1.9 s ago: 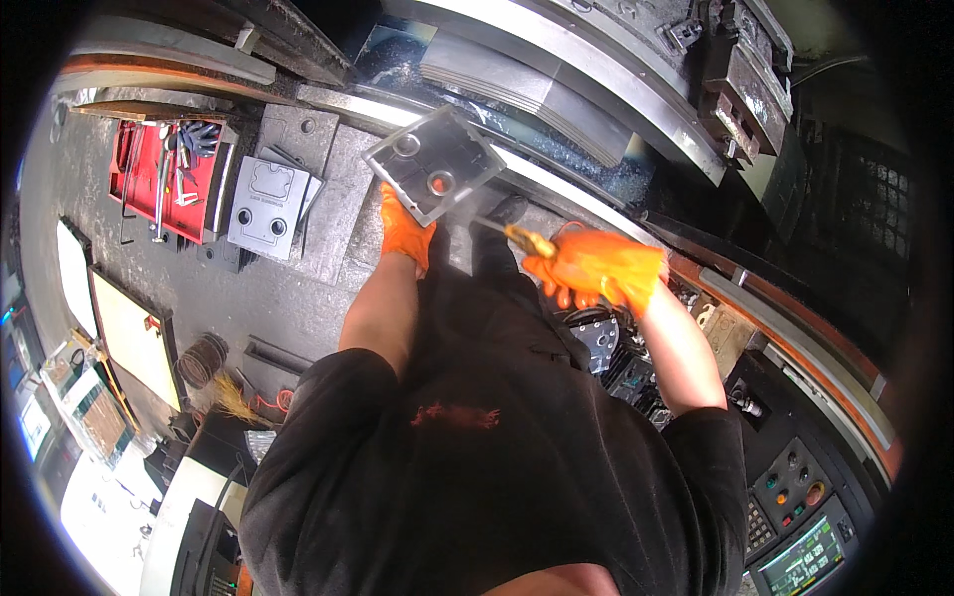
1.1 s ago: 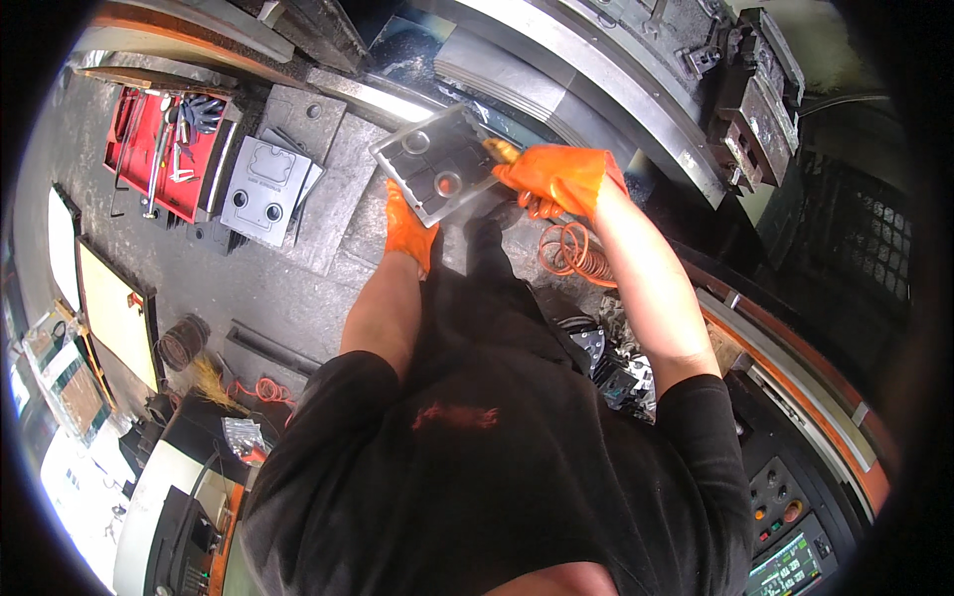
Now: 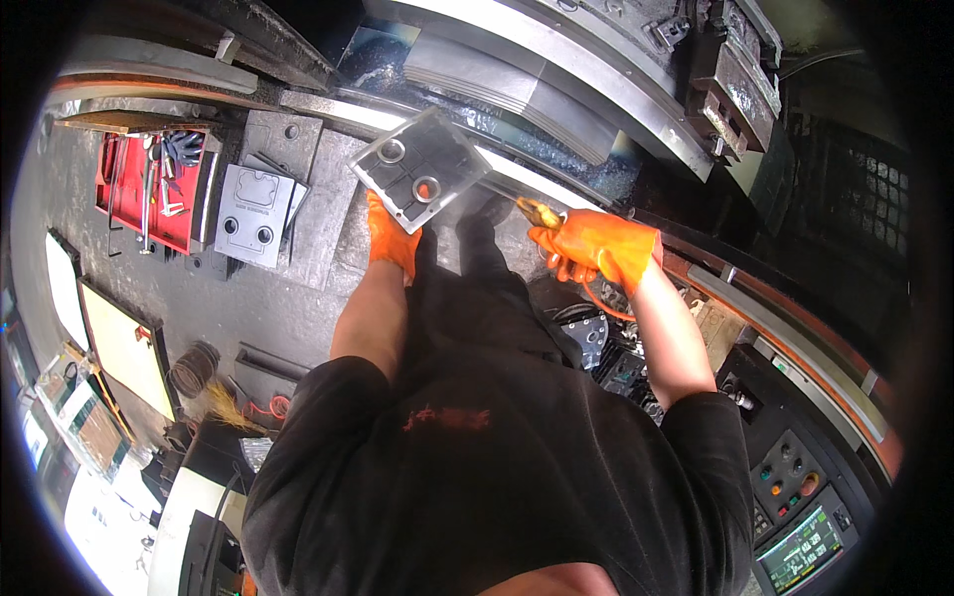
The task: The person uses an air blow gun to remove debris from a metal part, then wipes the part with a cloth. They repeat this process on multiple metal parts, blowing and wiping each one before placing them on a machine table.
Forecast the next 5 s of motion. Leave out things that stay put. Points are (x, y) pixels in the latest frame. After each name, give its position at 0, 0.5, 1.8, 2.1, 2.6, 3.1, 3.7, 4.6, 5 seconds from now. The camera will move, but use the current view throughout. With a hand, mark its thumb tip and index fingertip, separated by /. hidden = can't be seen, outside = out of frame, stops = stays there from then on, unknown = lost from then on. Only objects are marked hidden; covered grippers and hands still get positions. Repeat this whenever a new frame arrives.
yellow air blow gun with orange hose: (541, 216) (581, 229) (585, 236) (547, 282) (488, 208) (562, 225) (575, 217) (557, 184) (538, 285)
right hand: (535, 229)/(554, 257) (570, 241)/(580, 266) (572, 246)/(583, 274) (551, 298)/(562, 314) (486, 224)/(502, 246) (556, 243)/(573, 261) (562, 228)/(579, 251) (547, 197)/(560, 224) (543, 304)/(548, 316)

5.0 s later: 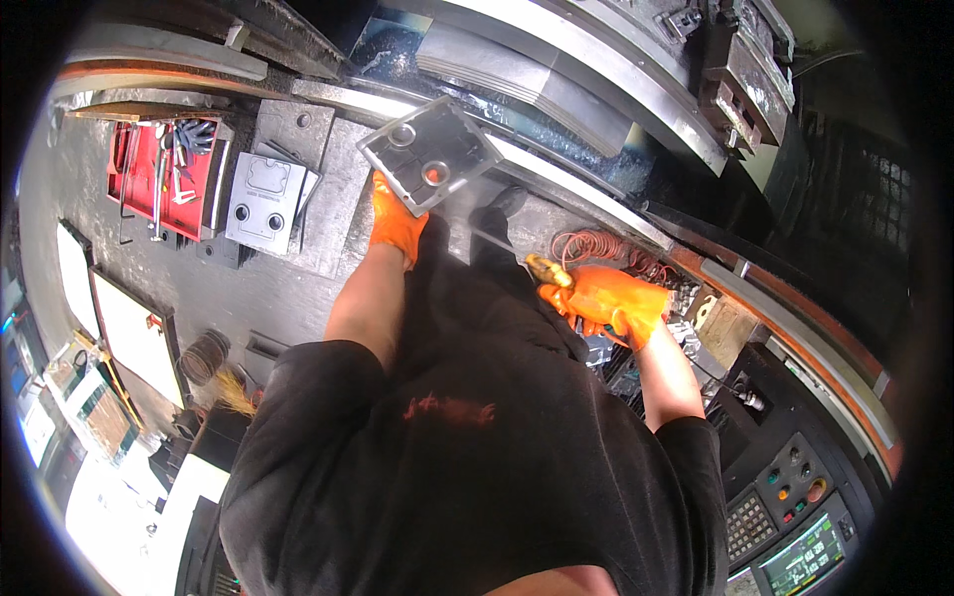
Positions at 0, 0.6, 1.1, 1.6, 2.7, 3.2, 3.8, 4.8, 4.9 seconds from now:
dark metal plate with two round holes: (429, 155) (389, 156) (328, 140) (538, 44) hidden outside outside outside outside
yellow air blow gun with orange hose: (549, 271) (740, 299) (757, 278) (754, 276) hidden hidden hidden hidden hidden
left hand: (383, 159)/(407, 148) (335, 130)/(358, 138) (280, 146)/(294, 141) (418, 49)/(418, 35) unknown
right hand: (554, 292)/(559, 305) (707, 285)/(693, 270) (731, 242)/(716, 254) (664, 37)/(611, 21) unknown

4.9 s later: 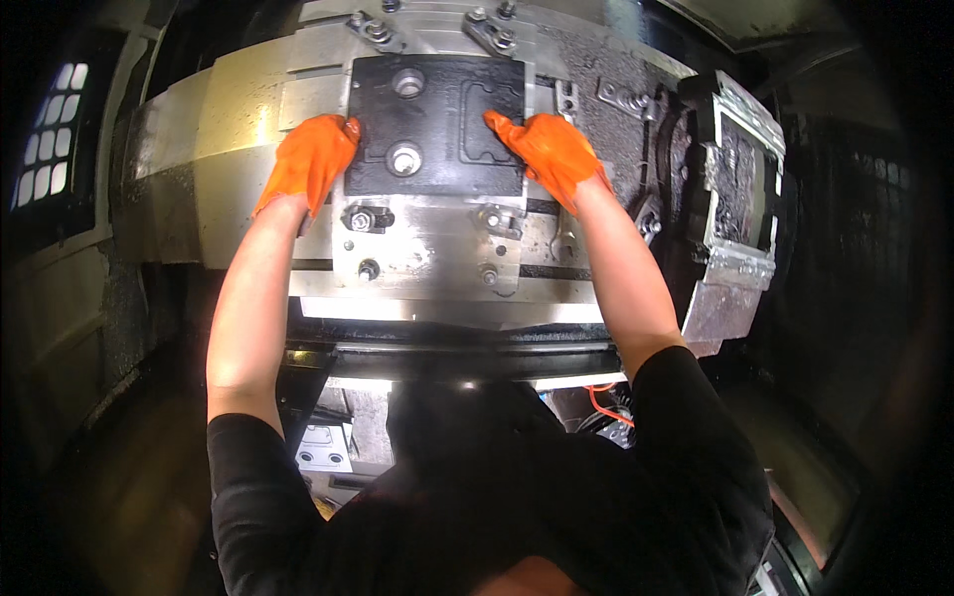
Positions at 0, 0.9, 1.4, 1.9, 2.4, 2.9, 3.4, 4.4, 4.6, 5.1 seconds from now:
steel strap clamp with nut: (489, 34) (489, 34) (489, 34) (489, 34) (489, 34) (489, 34) (484, 30) (485, 27) (504, 33) (514, 38)
left hand: (356, 118)/(340, 136) (373, 183)/(340, 122) (318, 188)/(297, 170) (308, 232)/(294, 208) stops
right hand: (492, 115)/(527, 160) (503, 149)/(534, 178) (507, 137)/(525, 135) (498, 61)/(495, 48) (486, 166)/(482, 150) (369, 177)/(370, 167) (482, 51)/(489, 44) (491, 39)/(510, 27) (508, 47)/(504, 29) (494, 40)/(506, 32)

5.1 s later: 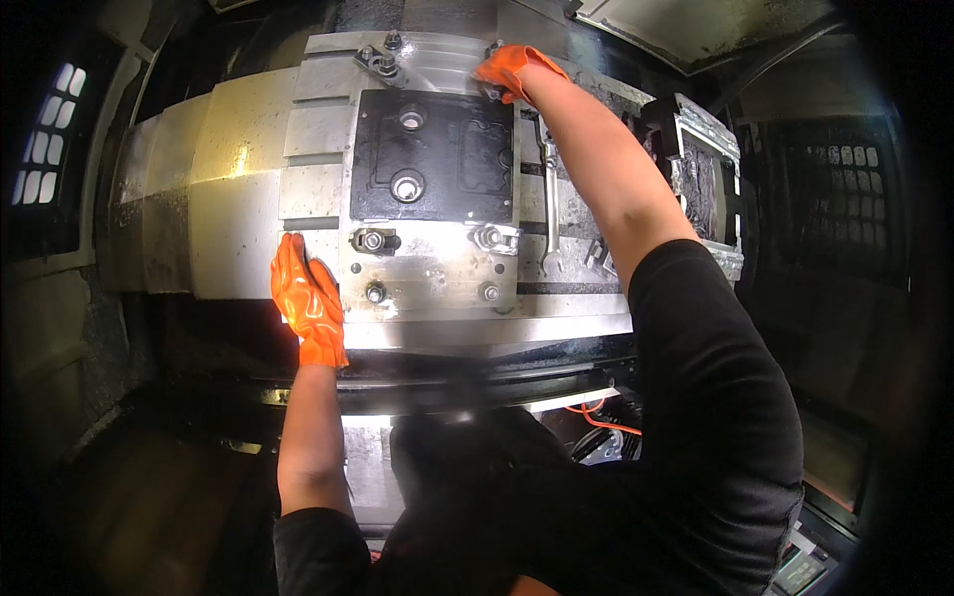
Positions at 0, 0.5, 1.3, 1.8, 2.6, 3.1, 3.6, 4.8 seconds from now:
steel strap clamp with nut: (382, 66) (382, 66) (382, 66) (382, 66) (385, 65) (399, 70) stops
right hand: (474, 80)/(482, 74) (473, 77)/(487, 77) (501, 97)/(497, 69) (457, 92)/(459, 65) (378, 77)/(399, 63) (377, 63)/(396, 62) stops

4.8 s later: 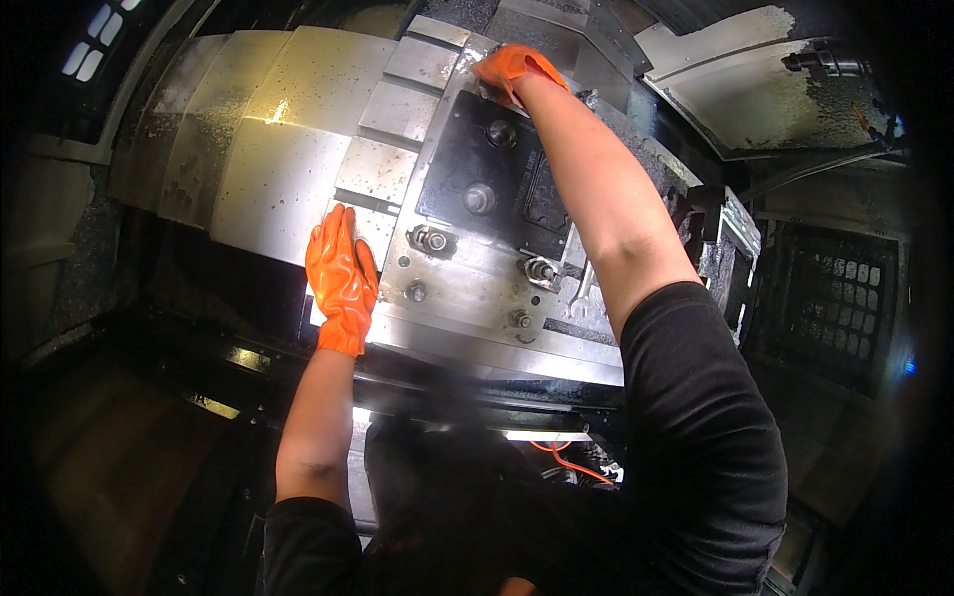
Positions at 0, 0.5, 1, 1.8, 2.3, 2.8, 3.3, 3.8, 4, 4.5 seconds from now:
left hand: (360, 241)/(349, 214) (357, 241)/(342, 212) (357, 242)/(343, 212) (359, 244)/(349, 217) (436, 259)/(404, 233) (425, 251)/(410, 238) (440, 258)/(416, 236) (440, 259)/(419, 234) stops
right hand: (474, 67)/(487, 74) (478, 67)/(503, 72) (475, 72)/(496, 69) (483, 75)/(494, 72) (454, 216)/(458, 227) (416, 246)/(448, 233) (448, 241)/(451, 250) (451, 240)/(449, 253) (451, 242)/(451, 255) (446, 265)/(462, 238)

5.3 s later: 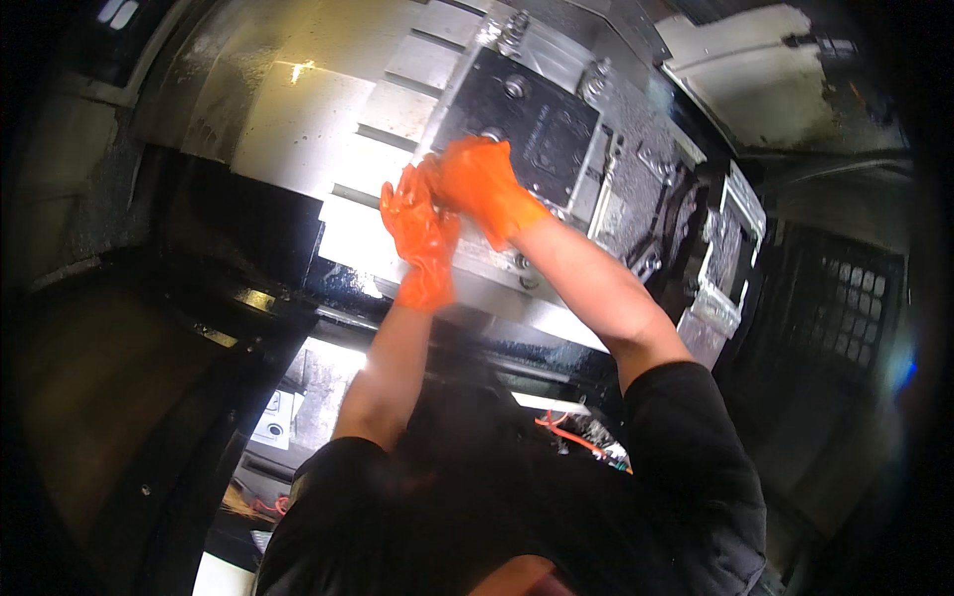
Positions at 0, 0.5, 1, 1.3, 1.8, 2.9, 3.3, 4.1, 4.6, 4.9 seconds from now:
left hand: (448, 199)/(428, 169) (538, 228)/(523, 212) (522, 225)/(517, 217) (518, 224)/(515, 210) (507, 228)/(512, 212) (513, 228)/(509, 206) (515, 228)/(511, 206) (518, 230)/(524, 216) (524, 228)/(524, 220) (519, 230)/(519, 226)
right hand: (438, 180)/(452, 172) (548, 222)/(544, 225) (533, 225)/(529, 222) (533, 233)/(527, 230) (532, 225)/(528, 232) (535, 226)/(527, 230) (537, 226)/(529, 230) (512, 235)/(535, 232) (522, 211)/(534, 222) (514, 207)/(531, 216)

